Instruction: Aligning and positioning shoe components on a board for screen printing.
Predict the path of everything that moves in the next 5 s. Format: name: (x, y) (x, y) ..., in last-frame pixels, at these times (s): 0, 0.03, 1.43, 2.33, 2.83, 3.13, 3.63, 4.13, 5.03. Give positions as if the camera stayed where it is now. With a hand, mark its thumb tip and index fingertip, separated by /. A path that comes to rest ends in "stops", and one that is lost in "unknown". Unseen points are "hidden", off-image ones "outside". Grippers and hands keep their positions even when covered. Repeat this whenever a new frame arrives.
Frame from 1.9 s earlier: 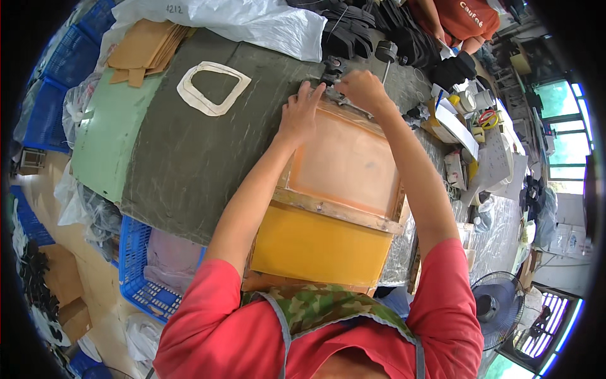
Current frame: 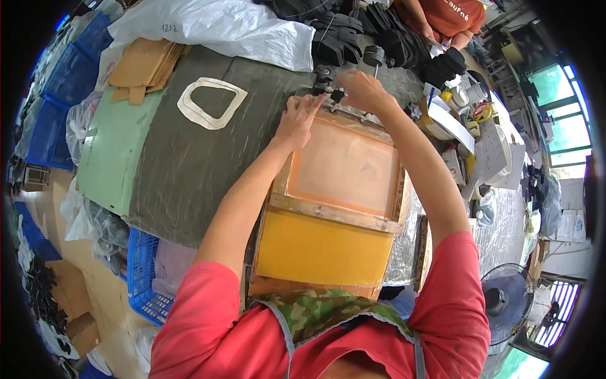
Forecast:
wooden screen printing frame: (343, 168) (342, 168) (328, 167) (358, 167) (346, 173) (343, 169) stops
black clamp knob: (337, 96) (338, 97) (324, 73) (332, 84) (336, 90) (334, 95) (335, 97) (333, 91) (331, 93)
left hand: (304, 121)/(323, 95) (304, 121)/(323, 95) (297, 113)/(317, 93) (293, 107)/(297, 93) (301, 114)/(321, 96) (301, 120)/(320, 94) stops
right hand: (333, 98)/(341, 88) (327, 95)/(337, 86) (318, 100)/(322, 84) (317, 89)/(322, 79) (323, 103)/(334, 88) (318, 99)/(331, 90) (325, 98)/(342, 92) (325, 99)/(336, 89) (323, 104)/(334, 95)

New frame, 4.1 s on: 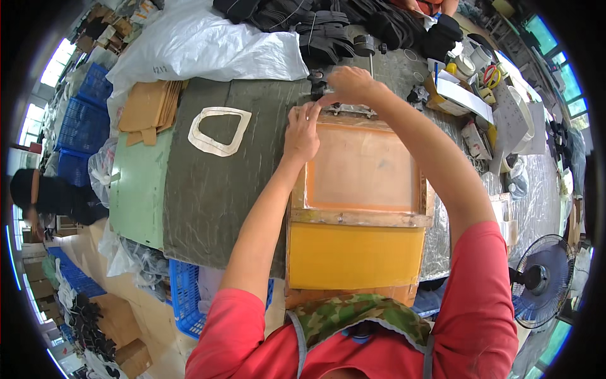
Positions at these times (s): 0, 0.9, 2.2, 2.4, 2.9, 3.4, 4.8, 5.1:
left hand: (307, 128)/(319, 99) (308, 129)/(319, 101) (307, 161)/(300, 130) stops
right hand: (325, 104)/(335, 90) (326, 108)/(335, 96) (328, 99)/(340, 97) (346, 101)/(348, 87) (357, 102)/(365, 92) (355, 90)/(369, 91) (365, 99)/(380, 98) (375, 103)/(385, 99)

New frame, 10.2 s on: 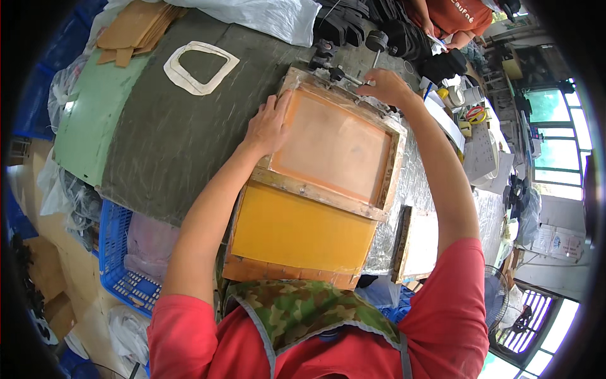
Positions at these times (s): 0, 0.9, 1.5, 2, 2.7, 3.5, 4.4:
black clamp knob: (367, 87) (371, 87) (357, 84) (357, 84) (356, 83) hidden hidden
right hand: (359, 90)/(371, 89) (368, 95)/(370, 89) (472, 157)/(473, 161) (464, 175)/(460, 181) (349, 89)/(357, 77) (327, 82)/(327, 75) (320, 68)/(334, 69)

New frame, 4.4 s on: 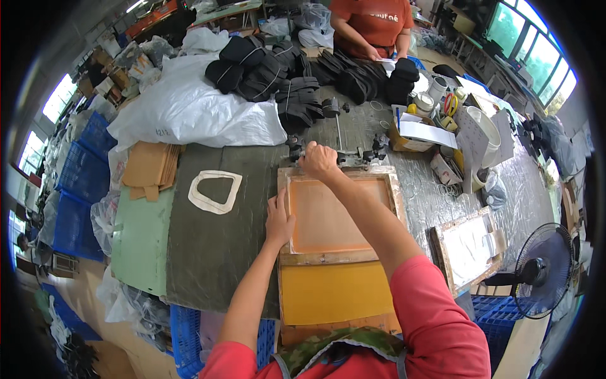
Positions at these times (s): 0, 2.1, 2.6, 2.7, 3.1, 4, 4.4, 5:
right hand: (300, 158)/(311, 152) (361, 158)/(366, 155) (364, 155)/(373, 146) (365, 158)/(372, 148) (356, 148)/(370, 147) (355, 151)/(373, 151) (367, 162)/(369, 150) (357, 155)/(371, 145)

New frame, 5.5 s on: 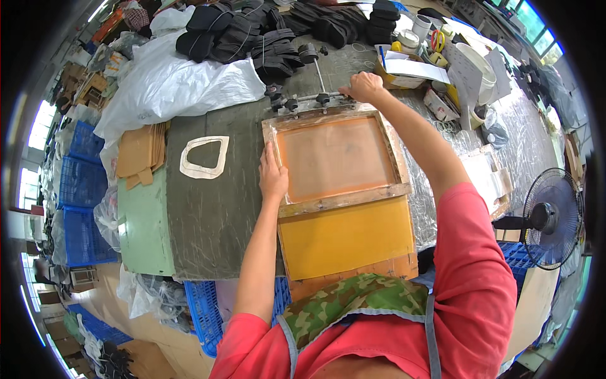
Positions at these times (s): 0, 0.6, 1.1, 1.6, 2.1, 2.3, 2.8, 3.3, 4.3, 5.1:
wooden screen printing frame: (335, 157) (336, 157) (335, 157) (335, 157) (336, 157) (335, 157) (334, 157) (330, 157) (339, 137) (337, 150)
left hand: (280, 169)/(267, 142) (280, 167)/(268, 141) (281, 168)/(268, 141) (280, 168)/(268, 141) (281, 167)/(268, 141) (283, 167)/(269, 141) (285, 165)/(271, 140) (292, 164)/(273, 141) (264, 174)/(255, 151) (218, 196)/(213, 187)
right hand: (340, 91)/(355, 86) (345, 92)/(354, 87) (357, 102)/(356, 91) (350, 99)/(345, 89) (346, 93)/(348, 88) (349, 92)/(349, 84) (318, 98)/(328, 87) (293, 105)/(292, 98) (433, 117)/(424, 111) (421, 175)/(424, 163)

